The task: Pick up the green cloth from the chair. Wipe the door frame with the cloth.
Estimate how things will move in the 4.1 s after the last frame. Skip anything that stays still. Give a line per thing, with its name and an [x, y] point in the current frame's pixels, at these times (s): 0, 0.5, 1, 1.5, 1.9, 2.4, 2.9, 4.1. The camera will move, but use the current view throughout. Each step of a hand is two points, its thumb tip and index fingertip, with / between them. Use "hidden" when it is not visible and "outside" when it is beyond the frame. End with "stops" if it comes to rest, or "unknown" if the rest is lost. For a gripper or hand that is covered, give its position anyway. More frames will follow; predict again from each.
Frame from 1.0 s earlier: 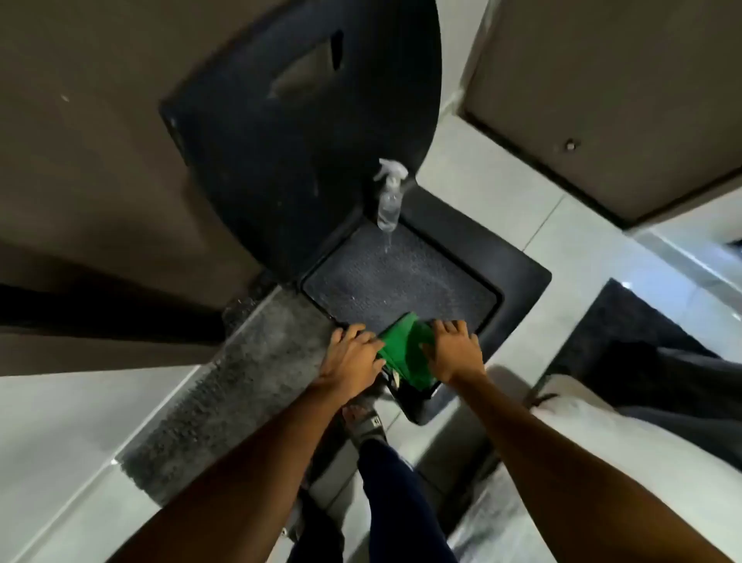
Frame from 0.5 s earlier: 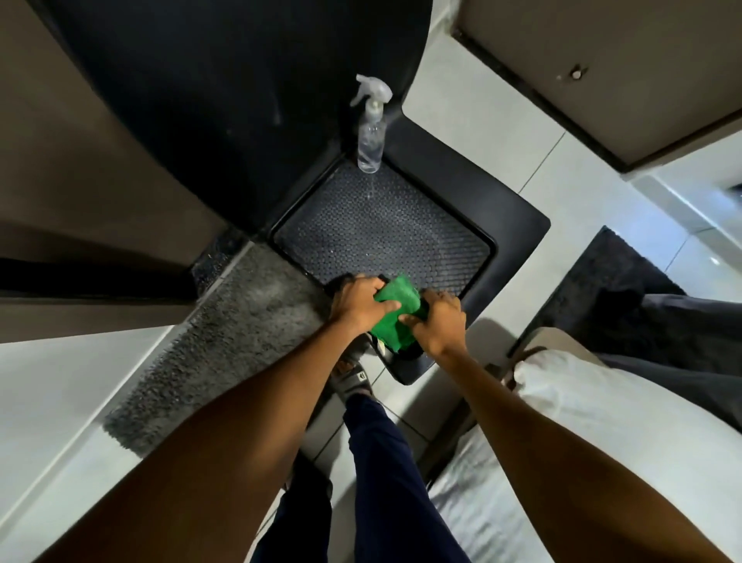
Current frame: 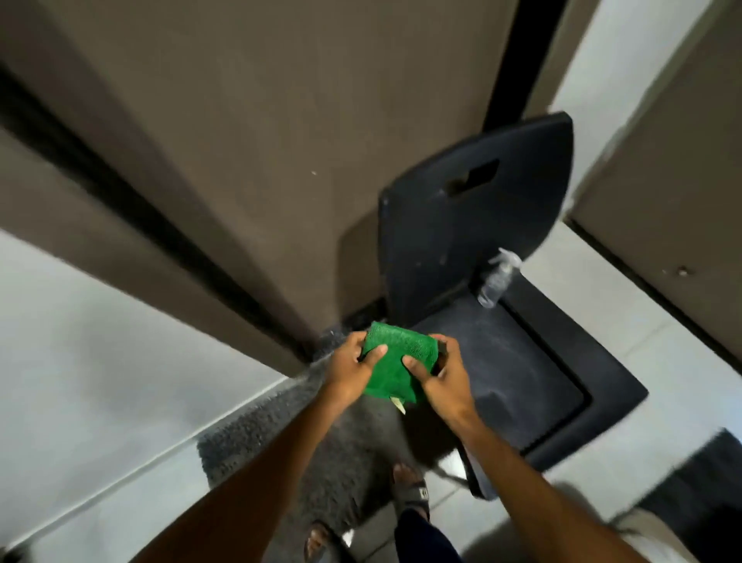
green cloth: [398, 362] outside hidden hidden hidden hidden hidden hidden
left hand: [383, 349]/[375, 339] outside unknown
right hand: [404, 361]/[423, 340] outside unknown

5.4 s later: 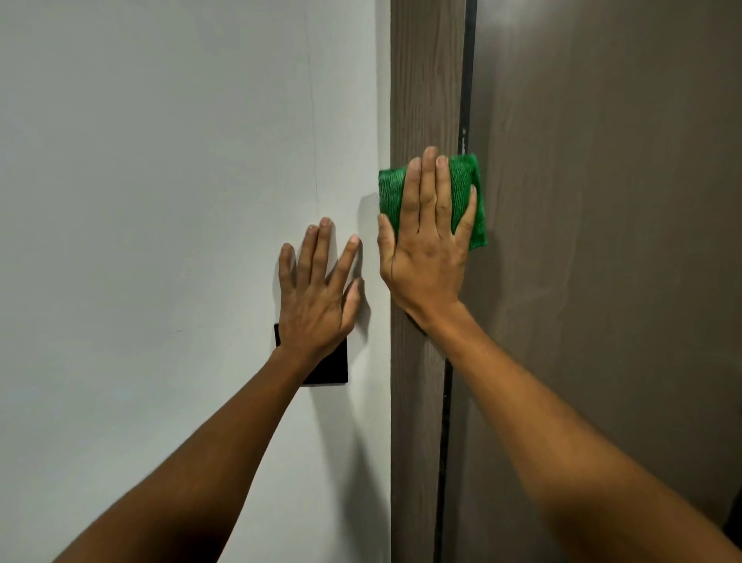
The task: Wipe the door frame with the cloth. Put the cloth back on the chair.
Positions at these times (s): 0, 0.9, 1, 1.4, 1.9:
green cloth: [432, 204] [451, 358] [475, 401] outside outside
left hand: [359, 281]/[349, 233] [443, 387]/[426, 366] [467, 411]/[455, 386] outside outside
right hand: [386, 211]/[422, 165] [460, 374]/[487, 325] [474, 407]/[522, 362] outside outside

